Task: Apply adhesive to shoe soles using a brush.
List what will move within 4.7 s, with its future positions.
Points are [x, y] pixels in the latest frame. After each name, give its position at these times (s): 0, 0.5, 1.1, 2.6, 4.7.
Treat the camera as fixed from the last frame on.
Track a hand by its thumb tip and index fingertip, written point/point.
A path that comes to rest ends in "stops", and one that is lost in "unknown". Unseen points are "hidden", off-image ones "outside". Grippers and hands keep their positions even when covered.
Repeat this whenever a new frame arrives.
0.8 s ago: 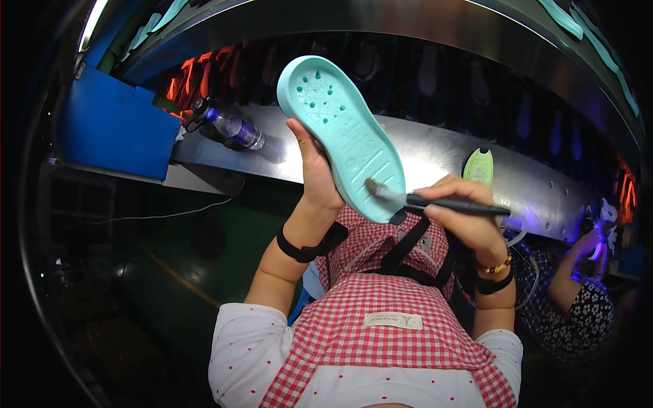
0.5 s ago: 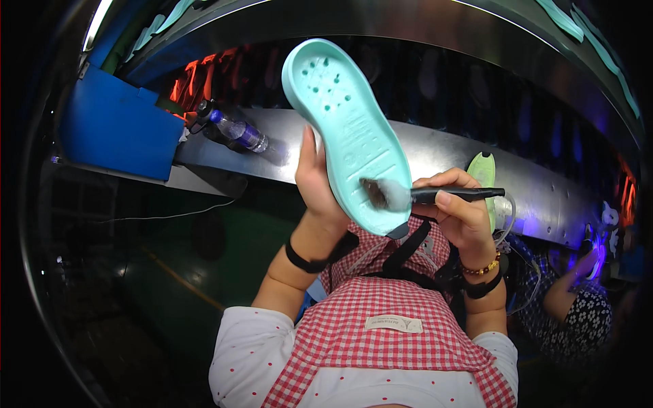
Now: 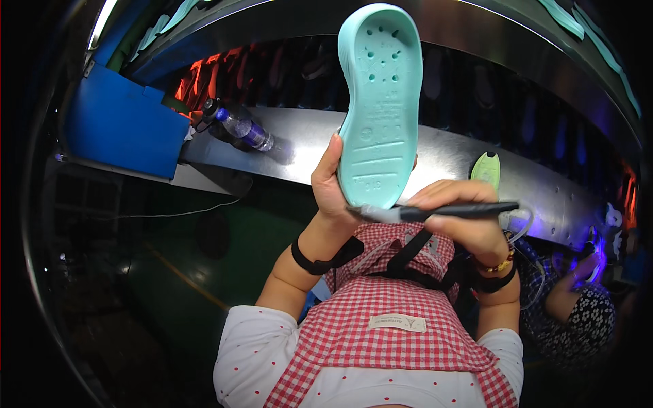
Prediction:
turquoise shoe sole: [380, 110] [412, 134] [384, 186] outside hidden
black-handled glue brush: [437, 211] [441, 224] [454, 209] [486, 182] [451, 179]
turquoise shoe sole: hidden hidden hidden outside [391, 175]
left hand: [328, 133]/[381, 114] [357, 120]/[406, 123] [367, 160]/[384, 167] outside [340, 144]/[400, 137]
right hand: [434, 212]/[426, 195] [434, 242]/[427, 226] [447, 224]/[434, 216] [482, 192]/[484, 173] [428, 200]/[421, 182]

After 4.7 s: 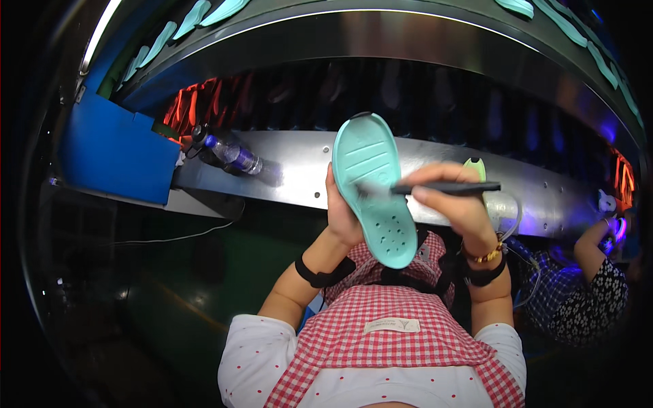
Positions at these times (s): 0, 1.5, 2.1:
black-handled glue brush: [428, 189] [433, 220] [437, 202]
turquoise shoe sole: [373, 190] [412, 184] [382, 187]
left hand: [324, 165]/[379, 153] [367, 177]/[396, 183] [327, 179]/[362, 179]
right hand: [408, 210]/[400, 195] [433, 242]/[422, 228] [436, 218]/[428, 203]

